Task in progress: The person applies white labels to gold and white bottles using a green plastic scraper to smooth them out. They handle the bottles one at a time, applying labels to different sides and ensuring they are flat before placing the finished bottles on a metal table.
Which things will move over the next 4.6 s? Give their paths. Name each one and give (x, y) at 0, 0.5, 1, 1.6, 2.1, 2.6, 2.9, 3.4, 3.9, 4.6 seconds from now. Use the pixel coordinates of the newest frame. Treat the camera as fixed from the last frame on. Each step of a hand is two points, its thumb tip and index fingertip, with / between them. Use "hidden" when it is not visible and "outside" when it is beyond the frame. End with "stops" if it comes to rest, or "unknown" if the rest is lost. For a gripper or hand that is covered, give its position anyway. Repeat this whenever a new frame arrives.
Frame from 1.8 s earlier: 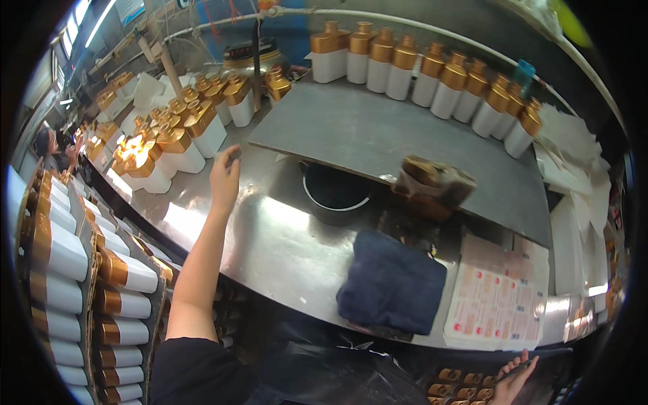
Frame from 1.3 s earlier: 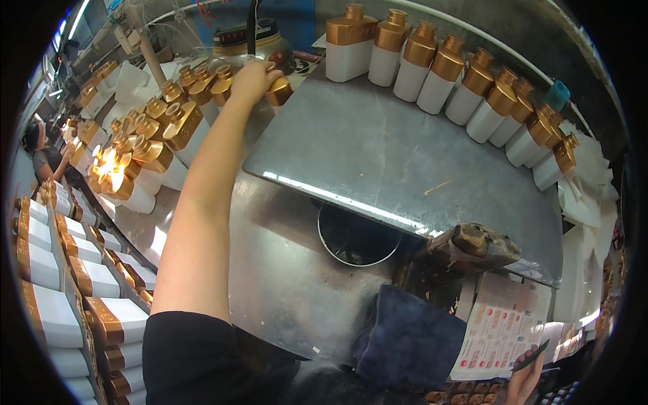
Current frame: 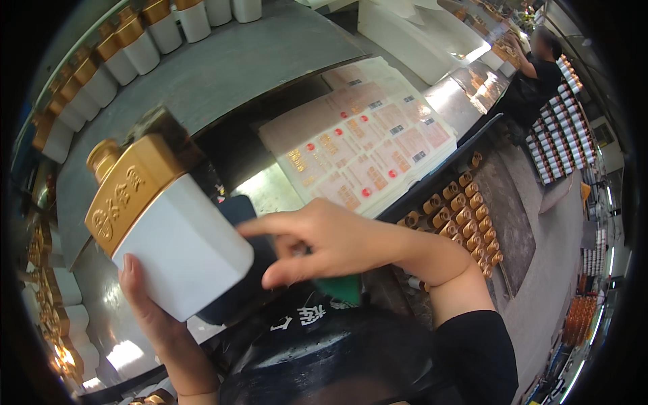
gold and white bottle: (170, 231) (161, 236) (162, 246) (167, 208) (142, 232) (155, 221) (170, 210) (170, 214) (172, 209) (167, 211)
green plastic scraper: (341, 289) (406, 130) (419, 101) (441, 111) (258, 294) (268, 241) (260, 240) (269, 247) (265, 238) (270, 247)
label with text and barcode: hidden (380, 104) (398, 96) (414, 86) (177, 251) (187, 237) (193, 233) (187, 234) (192, 232) (198, 230)
left hand: (122, 259)/(138, 232) (108, 255)/(120, 237) (114, 275)/(129, 256) (210, 281)/(222, 264) (139, 296)/(118, 226) (169, 253)/(116, 203) (147, 222)/(109, 191) (155, 243)/(112, 201) (151, 232)/(117, 198) (129, 249)/(117, 210)
right hand: (282, 271)/(262, 237) (394, 100)/(381, 92) (400, 84)/(410, 83) (427, 69)/(437, 69) (189, 209)/(201, 210) (205, 192)/(218, 150) (196, 197)/(209, 142) (206, 215)/(209, 149) (196, 198)/(209, 146) (201, 216)/(215, 155)

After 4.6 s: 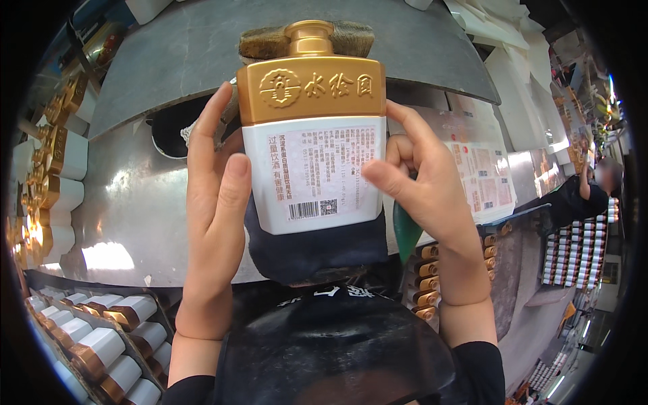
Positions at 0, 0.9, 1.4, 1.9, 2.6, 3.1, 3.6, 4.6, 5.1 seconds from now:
gold and white bottle: (313, 134) (315, 134) (317, 131) (314, 131) (315, 133) (313, 131) (316, 131) (295, 134) (313, 133)
green plastic scraper: (406, 228) (398, 229) (397, 205) (404, 233) (407, 234) (477, 137) (397, 238) (351, 102) (379, 251)
left hand: (242, 151)/(229, 95) (281, 147)/(232, 83) (318, 136)/(259, 41) (297, 163)/(232, 72) (305, 198)/(235, 101) (305, 205)/(238, 103) (307, 211)/(235, 116) (197, 204)/(238, 124) (211, 211)/(234, 135)
right hand: (360, 163)/(376, 109) (354, 165)/(376, 114) (348, 126)/(378, 83) (356, 190)/(382, 104) (357, 189)/(382, 111) (503, 92)/(461, 90) (373, 212)/(398, 135) (366, 143)/(340, 131) (418, 194)/(403, 184)

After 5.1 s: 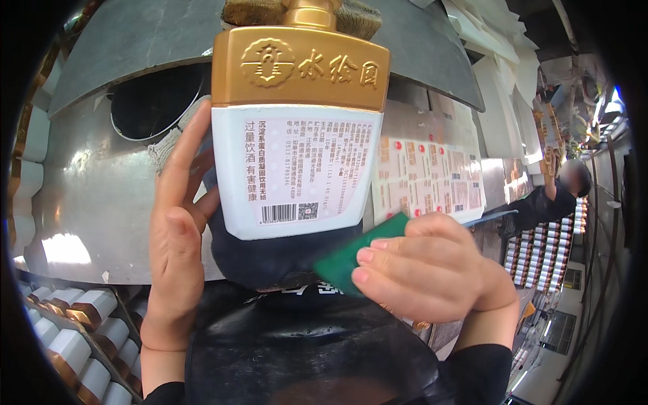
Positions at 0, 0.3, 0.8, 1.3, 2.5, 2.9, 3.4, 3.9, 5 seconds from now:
gold and white bottle: (299, 122) (298, 121) (291, 119) (268, 108) (218, 147) (284, 121) (300, 125) (299, 122) (295, 121)
green plastic scraper: (359, 258) (304, 270) (233, 233) (414, 233) (443, 134) (473, 183) (395, 267) (434, 206) (433, 220)
label with text and barcode: (304, 169) (303, 168) (292, 168) (287, 155) hidden hidden hidden hidden hidden
label with red logo: hidden hidden hidden hidden (428, 110) (462, 137) (311, 186) (302, 175) (299, 177)
left hand: (169, 221)/(201, 116) (164, 211)/(199, 113) (105, 191)/(156, 126) (258, 222)/(86, 114) (119, 170)/(113, 136) (245, 223)/(169, 110) (283, 239)/(213, 94) (204, 160)/(173, 72) (300, 252)/(197, 97)
right hand: (404, 199)/(391, 188) (351, 249)/(348, 242) (235, 299)/(240, 278) (417, 230)/(412, 204) (426, 113)/(423, 108) (474, 148)/(479, 150) (350, 178)/(345, 179) (439, 146)/(436, 133) (430, 156)/(419, 148)

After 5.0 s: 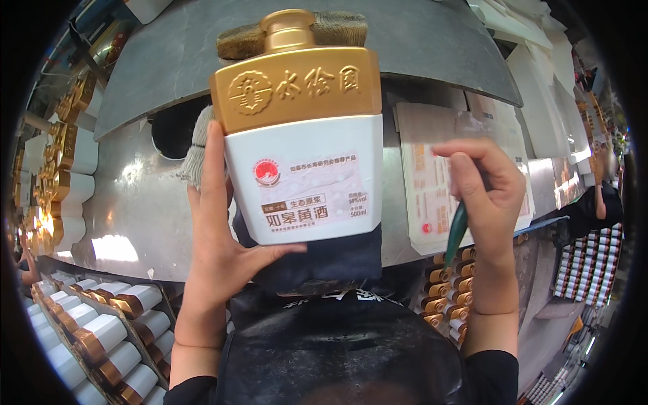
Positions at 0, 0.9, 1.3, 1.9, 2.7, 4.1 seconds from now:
gold and white bottle: (302, 137) (302, 136) (302, 133) (303, 135) (301, 136) (317, 141)
green plastic scraper: (457, 231) (397, 239) (385, 255) (389, 258) (385, 240) (414, 235)
label with red logo: (309, 189) (314, 185) (313, 181) (313, 186) (313, 188) (316, 171)
left hand: (316, 260)/(211, 124) (257, 156)/(215, 92) (287, 201)/(222, 105) (278, 201)/(222, 108) (278, 165)/(220, 90) (286, 182)/(330, 159)
right hand: (451, 160)/(439, 153) (357, 152)/(381, 103) (347, 196)/(379, 112) (346, 198)/(386, 115) (354, 168)/(387, 100) (427, 220)/(433, 198)

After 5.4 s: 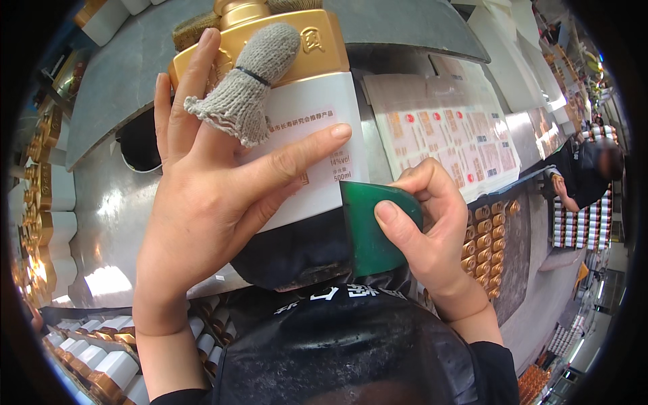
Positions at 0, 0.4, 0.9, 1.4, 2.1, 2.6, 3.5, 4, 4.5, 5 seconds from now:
green plastic scraper: (377, 227) (379, 226) (378, 223) (378, 223) (378, 223) (376, 223) (393, 213) (391, 214) (430, 122) (387, 223)
right hand: (378, 206)/(395, 195) (378, 207)/(395, 196) (376, 205)/(394, 195) (376, 205)/(393, 195) (377, 203)/(392, 195) (375, 202)/(391, 194) (339, 162)/(380, 158) (342, 165)/(381, 157) (424, 52)/(415, 88) (336, 169)/(376, 155)

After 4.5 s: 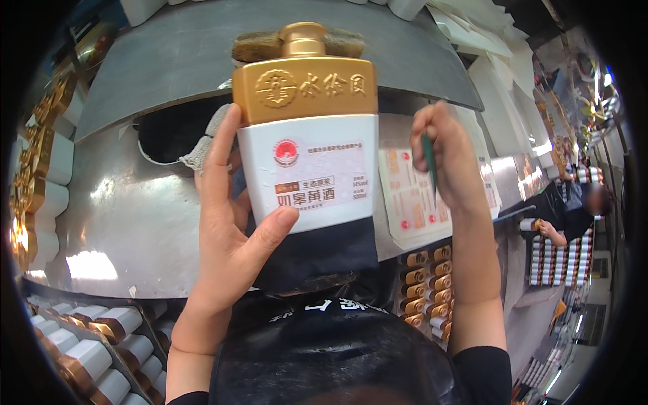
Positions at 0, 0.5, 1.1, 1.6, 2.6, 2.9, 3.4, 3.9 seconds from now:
green plastic scraper: (429, 160) (387, 238) (390, 234) (399, 239) (347, 207) (384, 200) (257, 101) (429, 158)
left hand: (294, 207)/(232, 111) (301, 192)/(227, 110) (289, 166)/(233, 101) (298, 206)/(231, 111) (223, 197)/(227, 118) (220, 189)/(217, 125) (185, 180)/(198, 132) (294, 215)/(219, 117)
right hand: (433, 103)/(420, 131) (351, 189)/(383, 182) (353, 179)/(388, 180) (372, 185)/(390, 181) (365, 241)/(349, 239) (396, 221)/(393, 213) (303, 190)/(285, 164) (387, 218)/(388, 209)

